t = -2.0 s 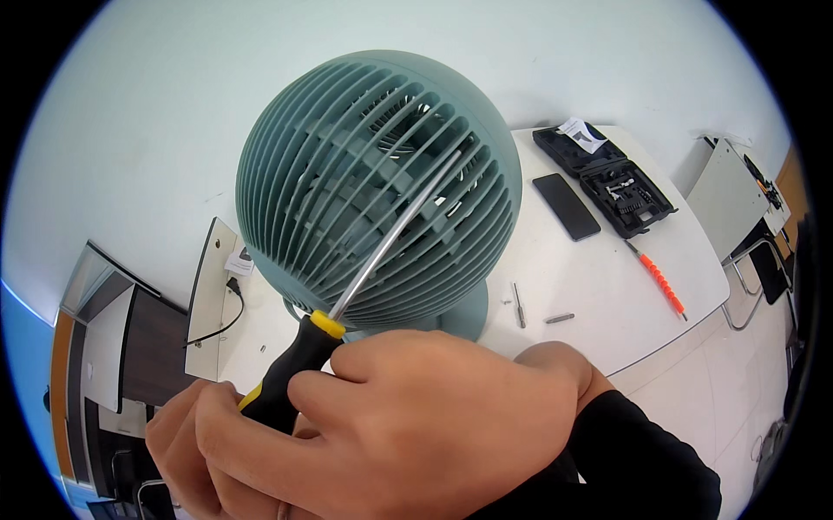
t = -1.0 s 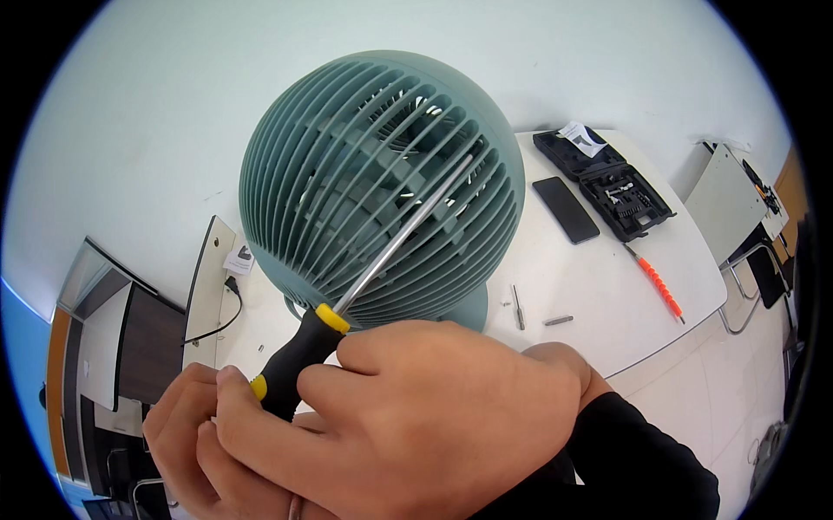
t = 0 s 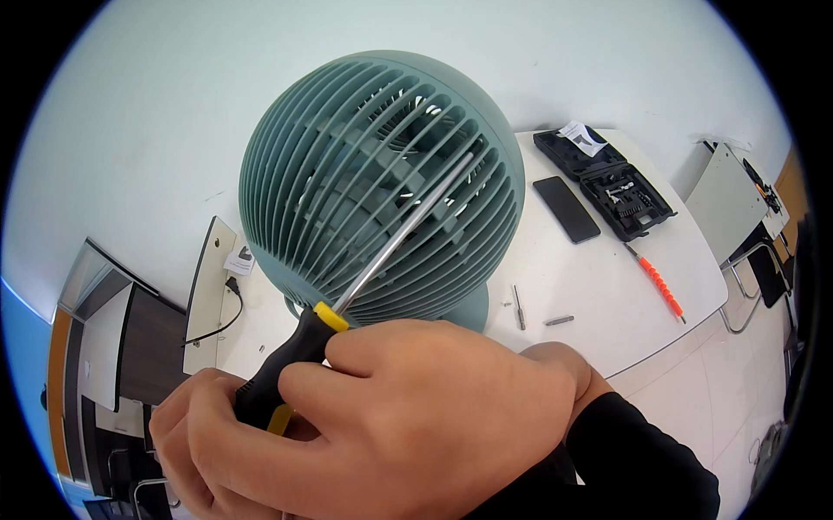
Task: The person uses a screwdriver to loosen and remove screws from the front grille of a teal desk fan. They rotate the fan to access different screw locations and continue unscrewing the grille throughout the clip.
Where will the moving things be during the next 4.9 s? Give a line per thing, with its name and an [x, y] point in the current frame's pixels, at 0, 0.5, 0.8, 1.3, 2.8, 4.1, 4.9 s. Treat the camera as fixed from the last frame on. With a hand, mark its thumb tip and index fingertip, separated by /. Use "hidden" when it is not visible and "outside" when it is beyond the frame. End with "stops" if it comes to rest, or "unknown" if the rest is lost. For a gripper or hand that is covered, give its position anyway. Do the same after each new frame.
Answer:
left hand: [195, 449]/[232, 410] [207, 473]/[230, 413] [232, 446]/[230, 412] [249, 453]/[234, 412] [214, 444]/[249, 406] [248, 398]/[231, 396] [235, 397]/[227, 402]
right hand: [283, 466]/[263, 414] [286, 476]/[251, 424] [290, 477]/[247, 429] [281, 480]/[263, 420] [296, 473]/[265, 437] [286, 480]/[258, 429] [285, 478]/[272, 440]

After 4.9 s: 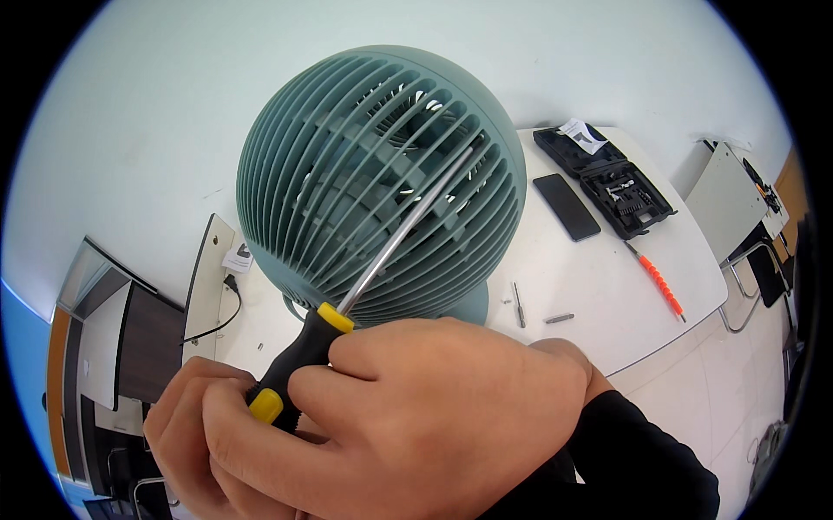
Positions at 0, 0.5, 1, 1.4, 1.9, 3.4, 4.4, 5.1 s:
left hand: [231, 400]/[223, 405] [218, 402]/[253, 410] [210, 409]/[236, 415] [219, 428]/[226, 420] [221, 434]/[228, 411] [254, 423]/[230, 419] [268, 415]/[228, 421] [276, 415]/[224, 423]
right hand: [283, 483]/[269, 446] [257, 491]/[250, 462] [269, 487]/[277, 464] [259, 481]/[254, 456] [262, 483]/[228, 452] [232, 447]/[233, 429] [240, 479]/[283, 466] [259, 456]/[264, 434]

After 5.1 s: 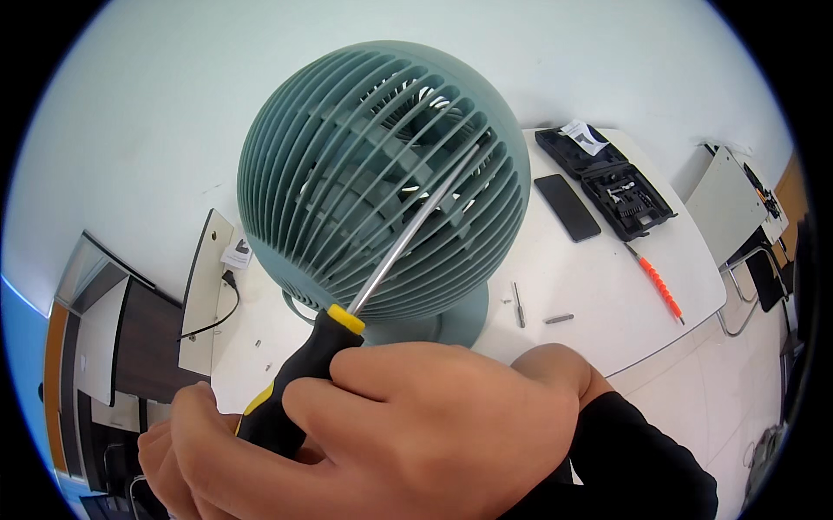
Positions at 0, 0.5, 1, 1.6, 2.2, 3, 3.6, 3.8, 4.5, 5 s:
black and yellow screwdriver: [348, 317] [340, 310] [338, 310] [337, 316] [341, 316] [348, 313] [326, 299] [334, 308] [322, 314] [333, 317]
teal desk fan: [384, 191] [384, 191] [384, 191] [384, 191] [384, 191] [384, 191] [384, 191] [384, 191] [433, 195] [434, 190]
left hand: [281, 409]/[227, 417] [287, 412]/[229, 409] [303, 414]/[236, 407] [302, 438]/[233, 417] [308, 440]/[241, 407] [308, 437]/[235, 392] [255, 429]/[200, 392] [194, 449]/[214, 414] [157, 426]/[242, 453] [170, 449]/[250, 458]
right hand: [263, 451]/[268, 428] [256, 443]/[226, 444] [270, 449]/[223, 431] [273, 477]/[288, 457] [280, 463]/[250, 418] [278, 483]/[285, 465] [253, 468]/[243, 413] [242, 468]/[271, 428] [371, 369]/[350, 248] [365, 374]/[363, 273]

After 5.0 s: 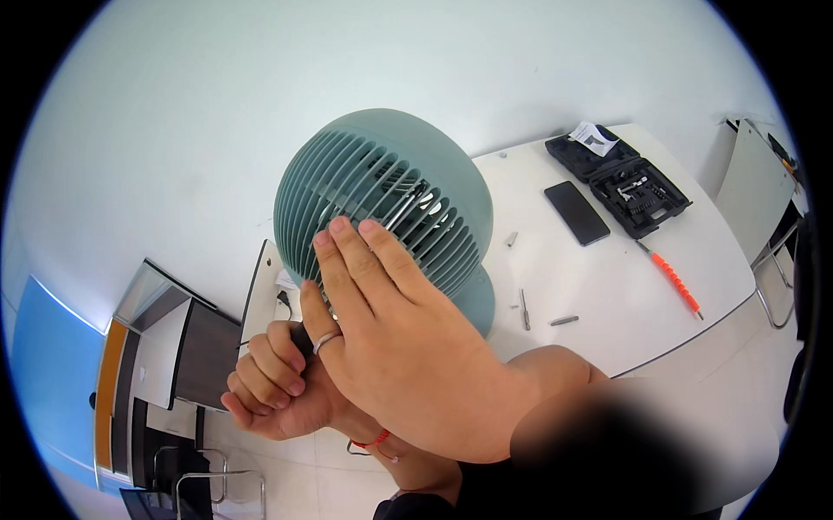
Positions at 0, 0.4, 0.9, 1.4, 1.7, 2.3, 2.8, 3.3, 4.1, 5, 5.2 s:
black and yellow screwdriver: [336, 316] [334, 321] [327, 302] [320, 292] [303, 284] [301, 291] [298, 293] [294, 352] [316, 360] stops
teal desk fan: [384, 225] [381, 228] [372, 232] [372, 230] [372, 220] [350, 220] [361, 217] [332, 225] [376, 218] stops
left hand: [217, 396]/[271, 410] [225, 405]/[275, 407] [246, 405]/[277, 392] [250, 397]/[260, 373] [233, 387]/[241, 359] [218, 406]/[227, 385] [224, 438]/[239, 410] [219, 491]/[236, 455] [233, 513]/[251, 476] stops
right hand: [344, 349]/[341, 284] [342, 347]/[343, 293] [344, 354]/[320, 293] [339, 339]/[315, 283] [317, 331]/[292, 272] [279, 329]/[282, 312] [303, 331]/[291, 308] [344, 265]/[314, 230] [456, 178]/[441, 125] [474, 176]/[479, 169] [458, 198]/[458, 191]

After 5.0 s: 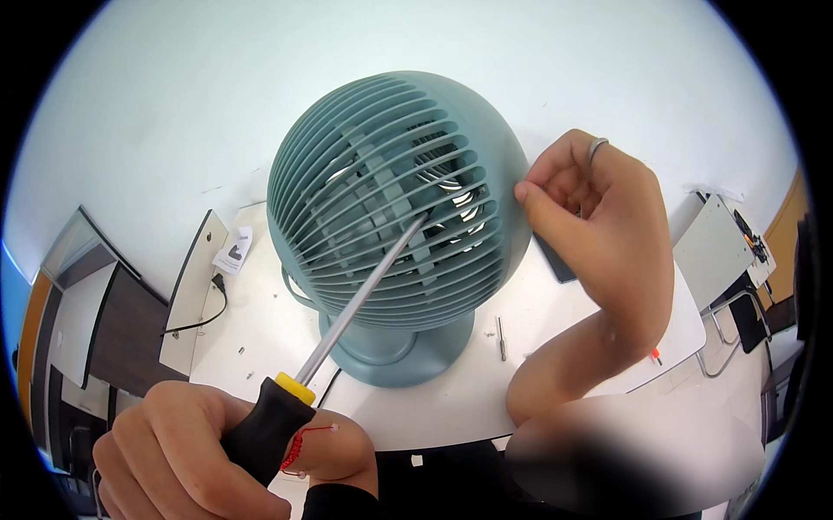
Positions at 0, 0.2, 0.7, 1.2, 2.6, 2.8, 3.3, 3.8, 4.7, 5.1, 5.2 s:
black and yellow screwdriver: [297, 386] [300, 386] [289, 383] [265, 388] [168, 300] [158, 322] [145, 345] [156, 330] [307, 226] [277, 241] [277, 241]
left hand: outside outside outside outside [60, 410]/[110, 429] [62, 420]/[106, 437] [61, 431]/[104, 456] [56, 369]/[98, 415] [126, 267]/[161, 324] [89, 290]/[148, 353] [85, 295]/[149, 355]
right hand: [536, 195]/[542, 189] [521, 214]/[525, 207] [518, 204]/[528, 195] [530, 185]/[547, 180] outside/[560, 515] outside/[561, 517] outside/[559, 517] outside/[531, 519] outside/[550, 518] stops

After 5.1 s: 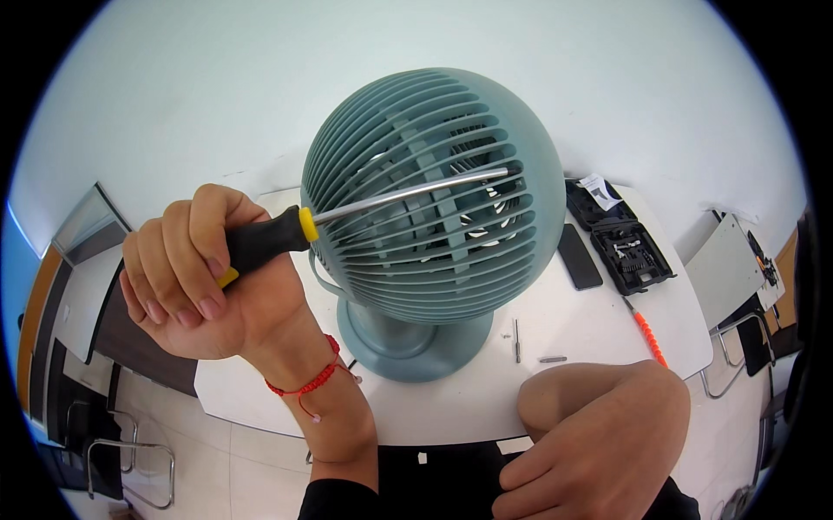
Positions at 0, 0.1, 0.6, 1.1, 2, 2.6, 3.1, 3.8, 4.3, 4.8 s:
black and yellow screwdriver: [310, 224] [310, 224] [349, 226] [296, 280] [311, 264] [320, 254] [329, 253] stops
left hand: [107, 260]/[165, 329] [101, 265]/[166, 331] [109, 315]/[181, 340] [132, 427]/[181, 381] [188, 378]/[186, 352] [187, 358]/[190, 332] [189, 363]/[194, 332] [190, 363]/[190, 335] [186, 365]/[188, 337] [189, 387]/[187, 357]

